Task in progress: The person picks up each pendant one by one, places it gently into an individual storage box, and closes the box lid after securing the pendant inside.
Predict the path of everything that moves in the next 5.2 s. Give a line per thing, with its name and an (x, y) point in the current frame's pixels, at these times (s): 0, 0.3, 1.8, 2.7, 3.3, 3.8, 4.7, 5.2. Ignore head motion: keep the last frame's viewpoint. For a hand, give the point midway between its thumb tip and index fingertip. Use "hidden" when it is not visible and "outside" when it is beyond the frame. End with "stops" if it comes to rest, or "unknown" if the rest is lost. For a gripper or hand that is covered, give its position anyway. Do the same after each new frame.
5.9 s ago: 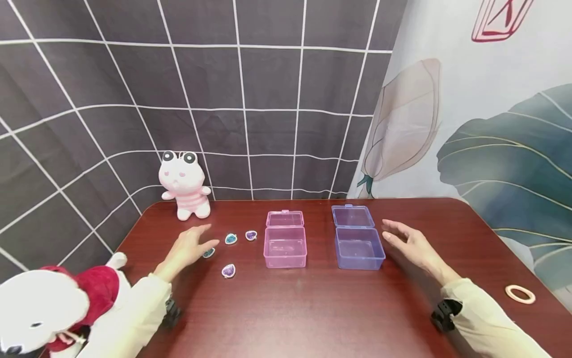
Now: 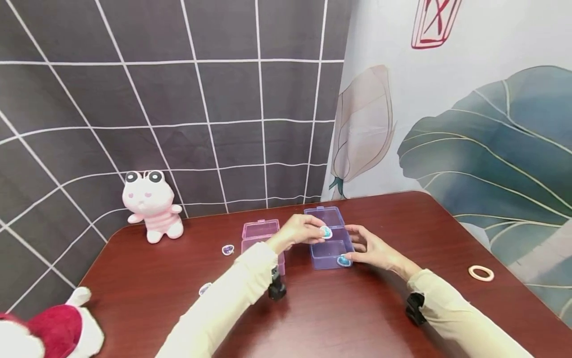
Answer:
purple gem pendant: (205, 289) (205, 289) hidden (205, 287) (208, 276) (260, 249) (274, 268) (273, 269)
right hand: (350, 243) (348, 243) (347, 228) (277, 249) stops

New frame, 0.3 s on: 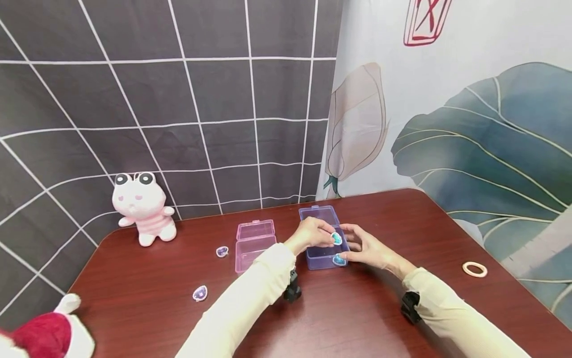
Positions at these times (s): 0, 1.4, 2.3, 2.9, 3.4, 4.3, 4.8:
purple gem pendant: (200, 293) hidden (198, 290) (201, 278) (255, 250) (268, 269) (268, 270)
left hand: (339, 239) (310, 224) (203, 285) (207, 277) (260, 249) (273, 266) (274, 266)
right hand: (343, 242) (342, 227) (272, 249) stops

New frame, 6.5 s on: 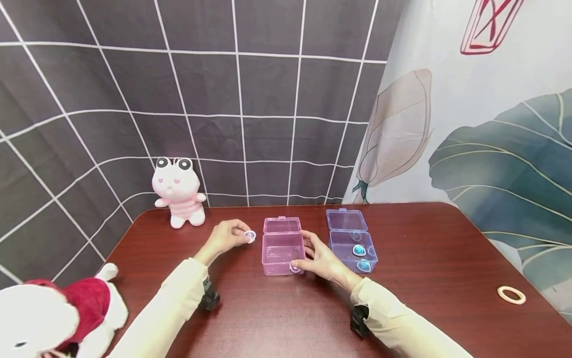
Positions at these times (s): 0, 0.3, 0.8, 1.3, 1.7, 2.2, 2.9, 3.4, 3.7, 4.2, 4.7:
purple gem pendant: (250, 237) (264, 229) (296, 247) stops
left hand: (253, 237) (267, 231) (297, 247) (297, 249) (296, 249) (295, 250) (266, 217) (267, 213) (264, 231) (265, 248) (266, 249)

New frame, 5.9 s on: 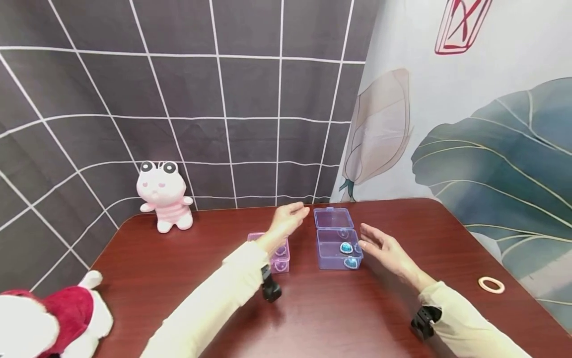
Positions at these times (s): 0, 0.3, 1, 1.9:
left hand: (308, 207) (317, 210) (322, 208) (322, 239)
right hand: (365, 234) (363, 244) (361, 245) (363, 237)

